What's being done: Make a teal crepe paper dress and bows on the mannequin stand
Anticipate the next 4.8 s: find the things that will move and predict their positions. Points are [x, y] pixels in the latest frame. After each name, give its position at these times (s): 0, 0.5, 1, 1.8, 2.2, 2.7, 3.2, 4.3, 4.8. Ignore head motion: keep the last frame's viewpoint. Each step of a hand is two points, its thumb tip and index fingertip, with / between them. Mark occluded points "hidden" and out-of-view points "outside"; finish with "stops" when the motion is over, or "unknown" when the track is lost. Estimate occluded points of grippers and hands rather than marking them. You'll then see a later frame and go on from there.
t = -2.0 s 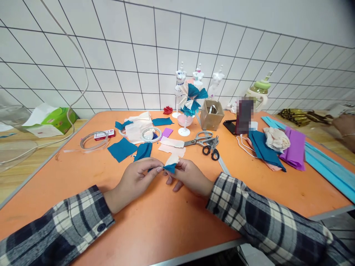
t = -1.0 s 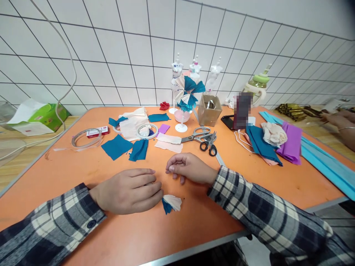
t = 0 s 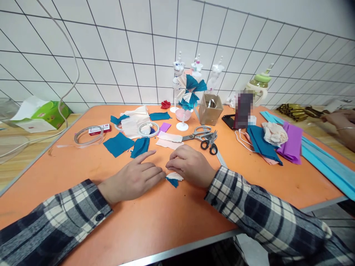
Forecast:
teal and cream pleated paper bow: [172, 178] [168, 168] [163, 159] [162, 156] [169, 198] [171, 195] [171, 195] hidden [168, 156]
left hand: [159, 174]/[165, 177] [160, 169]/[157, 174] [158, 163]/[160, 164] [159, 159]/[160, 165] [157, 190]/[163, 193] [156, 187]/[162, 190] [156, 186]/[163, 188] [167, 180]/[165, 181] [163, 167]/[162, 176]
right hand: [169, 167]/[168, 168] [167, 165]/[169, 169] [166, 165]/[167, 166] [166, 160]/[163, 162] [167, 167]/[164, 179] [164, 185]/[165, 183] [165, 184]/[167, 184] [169, 174]/[170, 177] [171, 170]/[167, 175]

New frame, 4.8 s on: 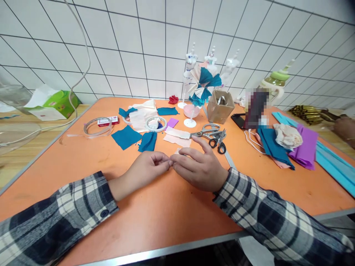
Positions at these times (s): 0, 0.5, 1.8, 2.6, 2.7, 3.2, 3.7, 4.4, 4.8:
teal and cream pleated paper bow: [177, 152] [179, 155] [173, 157] [174, 165] [173, 156] [174, 155] [169, 160] [171, 166] [167, 167]
left hand: [171, 163]/[169, 171] [172, 163]/[172, 168] [172, 164]/[171, 151] [175, 166]/[173, 168] [173, 161]/[170, 163] [172, 158]/[173, 156] [175, 167]/[169, 174] [174, 169]/[168, 178] [173, 167]/[173, 157]
right hand: [180, 166]/[175, 171] [176, 164]/[169, 160] [179, 159]/[178, 157] [179, 155]/[176, 153] [182, 151]/[177, 146] [178, 155]/[180, 159] [177, 163]/[173, 146] [175, 165]/[173, 164] [177, 163]/[175, 164]

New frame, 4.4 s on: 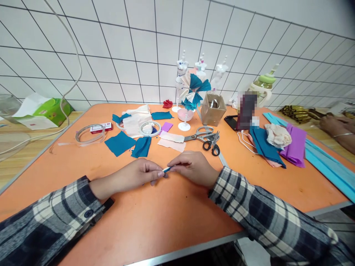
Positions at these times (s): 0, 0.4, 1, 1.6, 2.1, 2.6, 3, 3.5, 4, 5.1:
teal and cream pleated paper bow: [165, 171] [161, 172] [166, 166] [165, 164] [166, 164] [169, 171] [165, 174] [159, 158] [155, 150] [155, 152]
small black-handled scissors: [213, 143] [213, 143] [213, 143] [213, 143] [213, 143] [213, 143] [213, 143] [211, 142] [209, 145] [177, 165]
left hand: [167, 174]/[163, 184] [166, 172]/[167, 162] [169, 173]/[163, 179] [166, 170]/[163, 175] [167, 169]/[164, 176] [167, 173]/[163, 182] [167, 177]/[169, 166] [159, 159]/[159, 166] [156, 153]/[155, 163] [155, 154]/[153, 167]
right hand: [169, 170]/[167, 169] [170, 168]/[169, 169] [170, 165]/[168, 151] [172, 164]/[169, 153] [172, 166]/[169, 151] [168, 172]/[163, 172] [168, 172]/[164, 172] [207, 144]/[212, 142] [212, 148]/[211, 148] [172, 182]/[175, 170]

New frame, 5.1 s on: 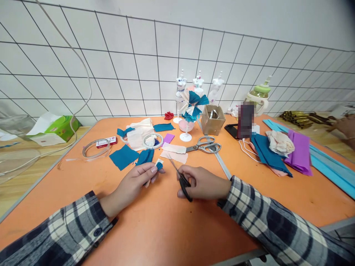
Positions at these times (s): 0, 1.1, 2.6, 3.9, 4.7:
teal and cream pleated paper bow: [159, 166] [159, 172] [159, 174] [159, 176] [161, 178]
small black-handled scissors: [180, 178] [176, 185] [175, 186] stops
left hand: [158, 168]/[157, 180] [159, 173]/[157, 183] [158, 175]/[158, 185] [157, 176]/[159, 186] [159, 178]/[158, 189]
right hand: [176, 197]/[178, 183] [174, 205]/[175, 194] [172, 208]/[174, 196] stops

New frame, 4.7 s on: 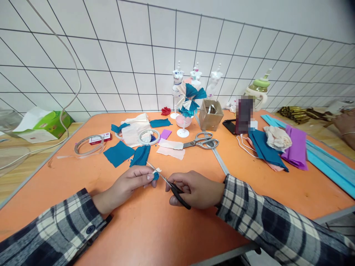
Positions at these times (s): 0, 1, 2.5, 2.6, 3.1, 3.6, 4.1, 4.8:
teal and cream pleated paper bow: [156, 175] [154, 177] [165, 181] [163, 176] [166, 175] [168, 175] [165, 184] [156, 163]
small black-handled scissors: [170, 185] [172, 187] [170, 164] [170, 164] [170, 164] [170, 164] [170, 164] [178, 168]
left hand: [154, 175]/[153, 186] [153, 177]/[150, 187] [162, 176]/[161, 176] [161, 174]/[160, 174] [159, 175]/[163, 159] [156, 175]/[159, 178] [164, 185]/[170, 173] [154, 167]/[158, 170]
right hand: [169, 205]/[170, 195] [170, 207]/[170, 196] [166, 179]/[157, 185] [167, 177]/[159, 183] [175, 175]/[169, 171] [169, 183]/[167, 169] [171, 184]/[169, 185] [186, 175]/[186, 171]

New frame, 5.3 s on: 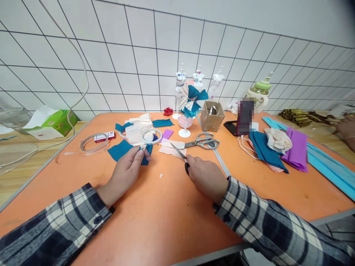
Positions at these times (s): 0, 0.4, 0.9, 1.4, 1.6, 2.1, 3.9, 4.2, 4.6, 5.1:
teal and cream pleated paper bow: [143, 149] [148, 151] [156, 164] [157, 165] [157, 165] [157, 166] [128, 151] [128, 147] [131, 147] [127, 147]
small black-handled scissors: [184, 158] [169, 179] [169, 177] [170, 177] [170, 178] [170, 179] [183, 164] [178, 162] hidden hidden
left hand: [144, 151]/[148, 158] [149, 155]/[150, 164] [156, 167]/[153, 177] [156, 168]/[150, 180] [155, 168]/[150, 180] [155, 169]/[151, 181] [128, 144]/[137, 143] [134, 145]/[135, 141] [135, 143]/[136, 142] [131, 143]/[133, 143]
right hand: [191, 168]/[189, 165] [168, 206]/[170, 181] [167, 206]/[171, 183] [167, 205]/[171, 184] [167, 204]/[171, 185] [168, 200]/[172, 186] [182, 173]/[185, 165] [184, 172]/[183, 161] [155, 148]/[154, 148] [157, 168]/[156, 169]

